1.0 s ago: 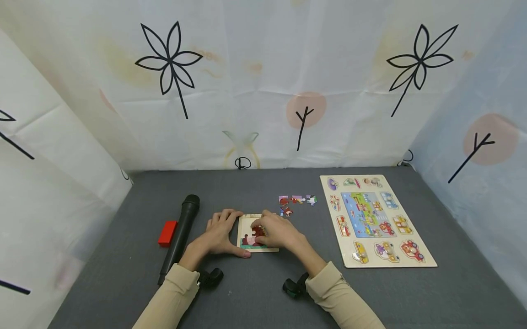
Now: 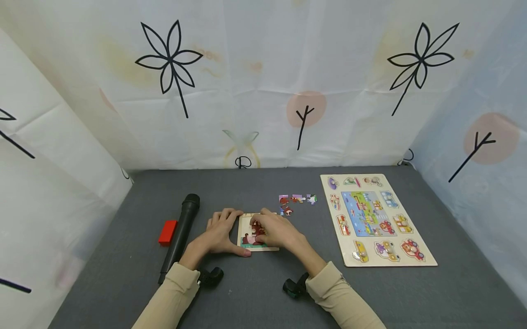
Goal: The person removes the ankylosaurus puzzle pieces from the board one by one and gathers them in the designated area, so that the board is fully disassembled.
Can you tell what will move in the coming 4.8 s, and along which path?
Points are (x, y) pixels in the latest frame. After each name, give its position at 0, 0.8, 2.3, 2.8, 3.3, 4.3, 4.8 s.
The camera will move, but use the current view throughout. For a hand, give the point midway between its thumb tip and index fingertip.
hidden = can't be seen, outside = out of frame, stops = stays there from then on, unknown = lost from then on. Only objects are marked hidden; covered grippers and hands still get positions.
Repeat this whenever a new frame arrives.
brown dinosaur body puzzle piece: (257, 230) (257, 230) (296, 215) (299, 213) stops
right hand: (251, 234) (253, 233) (294, 214) (297, 212) (294, 212) (293, 213) (283, 214)

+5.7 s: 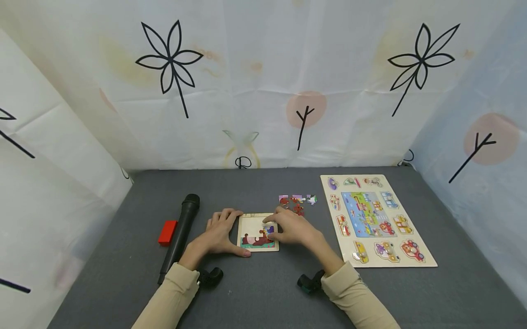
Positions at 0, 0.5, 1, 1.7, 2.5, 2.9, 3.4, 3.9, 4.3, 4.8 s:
purple and blue puzzle piece: (270, 230) (270, 231) (270, 231) (269, 230) (282, 222) (296, 216) (312, 212) stops
right hand: (265, 231) (263, 236) (262, 236) (262, 235) (277, 225) (291, 219) (307, 214) stops

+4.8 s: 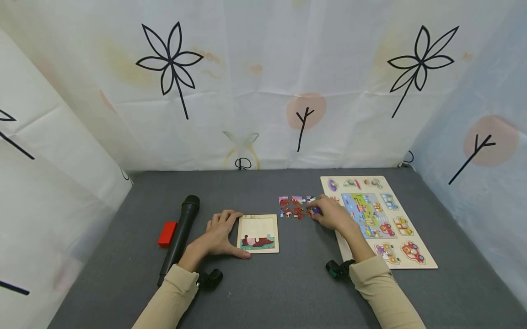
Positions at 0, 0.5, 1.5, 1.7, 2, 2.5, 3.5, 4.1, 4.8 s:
right hand: (308, 213) (297, 215) (261, 228) (254, 233) (244, 241) (242, 249) (242, 249) (241, 250) (248, 243)

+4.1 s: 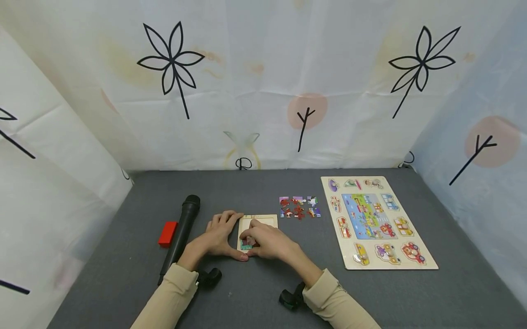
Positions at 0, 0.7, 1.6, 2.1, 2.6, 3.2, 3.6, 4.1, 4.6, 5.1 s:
pink and teal corner puzzle piece: (246, 243) (252, 241) (285, 228) stops
right hand: (241, 250) (248, 243) (281, 231) (282, 229) (283, 228) (282, 227) (273, 229) (259, 237) (252, 246) (253, 248)

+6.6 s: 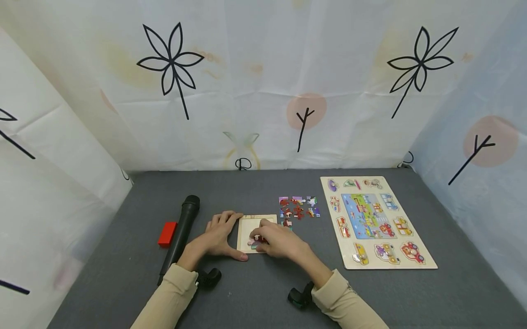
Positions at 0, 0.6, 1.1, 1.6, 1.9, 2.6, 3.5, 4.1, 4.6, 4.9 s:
brown dinosaur legs puzzle piece: (257, 240) (278, 233) (301, 226) stops
right hand: (251, 246) (273, 236) (295, 228) (297, 226) (296, 227) (296, 227) (286, 228) (266, 241) (261, 248) (262, 249)

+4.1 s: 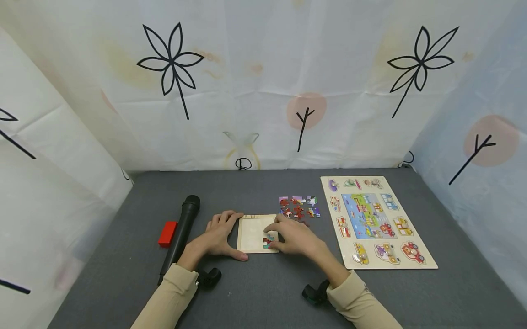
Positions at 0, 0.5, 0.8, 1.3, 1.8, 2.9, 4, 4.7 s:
teal and brown corner puzzle piece: (268, 242) (268, 242) (269, 242) (269, 242) (268, 242) (297, 228) (316, 225) (315, 224)
right hand: (266, 241) (261, 248) (262, 249) (262, 247) (263, 248) (291, 232) (311, 228) (311, 228)

